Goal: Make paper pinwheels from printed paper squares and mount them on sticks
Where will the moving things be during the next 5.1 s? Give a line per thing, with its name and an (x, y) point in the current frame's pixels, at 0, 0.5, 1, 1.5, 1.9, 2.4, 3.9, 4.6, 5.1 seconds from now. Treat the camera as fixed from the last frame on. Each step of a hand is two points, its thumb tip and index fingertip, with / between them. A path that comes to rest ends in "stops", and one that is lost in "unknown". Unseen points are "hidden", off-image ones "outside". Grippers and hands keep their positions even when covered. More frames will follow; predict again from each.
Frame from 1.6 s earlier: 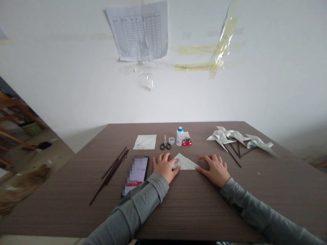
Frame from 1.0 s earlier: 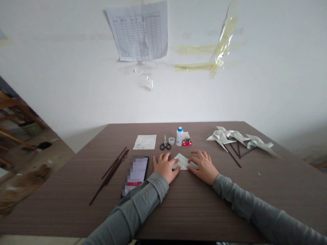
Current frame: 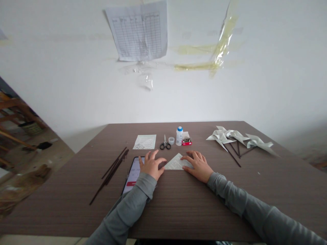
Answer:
creased printed paper square: (178, 163) (178, 162) (180, 161) (180, 163) (180, 162) (180, 162) (179, 167) (171, 167) (170, 167)
flat printed paper square: (145, 142) (145, 142) (145, 142) (145, 142) (145, 142) (145, 142) (145, 142) (145, 142) (137, 144)
left hand: (161, 168)/(166, 162) (160, 164)/(167, 157) (178, 169)/(179, 164) (169, 169)/(172, 164) (160, 168)/(164, 164) (164, 166)/(169, 162) (165, 169)/(166, 163) (160, 169)/(158, 162) (159, 169)/(157, 163)
right hand: (183, 167)/(179, 160) (184, 166)/(179, 159) (182, 167)/(180, 161) (190, 168)/(187, 160) (197, 168)/(192, 161) (196, 166)/(190, 163) (193, 167)/(187, 165) (164, 148)/(160, 146) (163, 149)/(164, 146)

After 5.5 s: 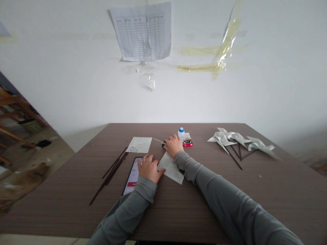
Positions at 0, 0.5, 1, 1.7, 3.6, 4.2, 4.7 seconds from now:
creased printed paper square: (172, 167) (174, 164) (179, 164) (183, 165) (169, 141) stops
black-handled scissors: (163, 143) (177, 144) (199, 157) (197, 156) (188, 171) (186, 172) (185, 172)
left hand: (161, 169)/(160, 165) (159, 168)/(160, 165) (161, 164)/(165, 166) (164, 162)/(169, 164) (175, 153)/(168, 154) stops
right hand: (166, 144)/(164, 144) (182, 148)/(177, 142) (205, 159)/(196, 155) (199, 159)/(193, 154) (183, 175)/(182, 174) (180, 177)/(180, 177) (180, 176)/(180, 177)

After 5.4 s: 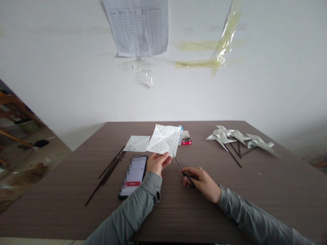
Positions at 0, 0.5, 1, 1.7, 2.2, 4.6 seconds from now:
creased printed paper square: (165, 139) (166, 139) (167, 139) (170, 140) (171, 141) (183, 151)
black-handled scissors: (183, 171) (183, 171) (183, 170) (182, 169) (182, 167) (203, 152)
right hand: (177, 178)/(178, 178) (177, 177)/(178, 177) (178, 175)/(178, 176) (177, 174)/(177, 175) (176, 173)/(175, 174) (193, 155)/(199, 153)

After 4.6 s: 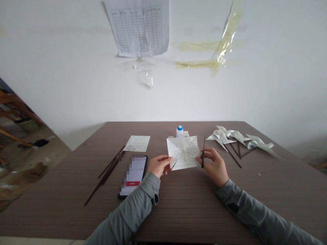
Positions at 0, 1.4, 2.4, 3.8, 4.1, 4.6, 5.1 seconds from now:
creased printed paper square: (183, 151) (183, 149) (163, 142) (162, 139) (162, 139) (165, 139) (165, 139)
black-handled scissors: (203, 152) (199, 155) (186, 172) (183, 172) stops
left hand: (177, 157)/(172, 160) (185, 164)/(180, 162) (171, 155)/(164, 156) (170, 155)/(164, 154) (170, 155)/(165, 154) (172, 156)/(167, 154) (173, 156)/(167, 154)
right hand: (193, 155)/(199, 153) (186, 158)/(196, 157) (181, 176)/(180, 173) (180, 179)/(179, 178) stops

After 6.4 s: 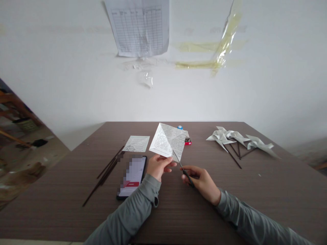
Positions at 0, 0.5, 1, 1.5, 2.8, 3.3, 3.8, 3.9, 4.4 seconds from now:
creased printed paper square: (169, 140) (170, 141) (172, 143) (171, 143) (178, 149) (180, 151) (180, 150) stops
black-handled scissors: (182, 168) (183, 168) (183, 168) (184, 168) (206, 150) (199, 155) stops
right hand: (175, 176)/(177, 173) (175, 174)/(177, 173) (176, 173)/(178, 171) (176, 173)/(178, 172) (197, 153)/(200, 149) (191, 159)/(195, 154) stops

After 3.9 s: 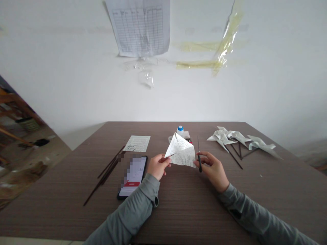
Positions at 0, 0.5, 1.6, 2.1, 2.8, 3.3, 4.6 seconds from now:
creased printed paper square: (181, 150) (184, 150) (172, 144) (166, 141) (165, 140) (164, 139) (166, 140)
black-handled scissors: (199, 157) (199, 156) (194, 160) (188, 170) (185, 173) stops
left hand: (175, 160)/(170, 159) (177, 159)/(171, 157) (175, 158)/(169, 157) (170, 156)/(164, 154) stops
right hand: (191, 161)/(195, 156) (190, 160)/(195, 155) (188, 162)/(189, 160) (182, 174)/(183, 172) (180, 182)/(181, 178) stops

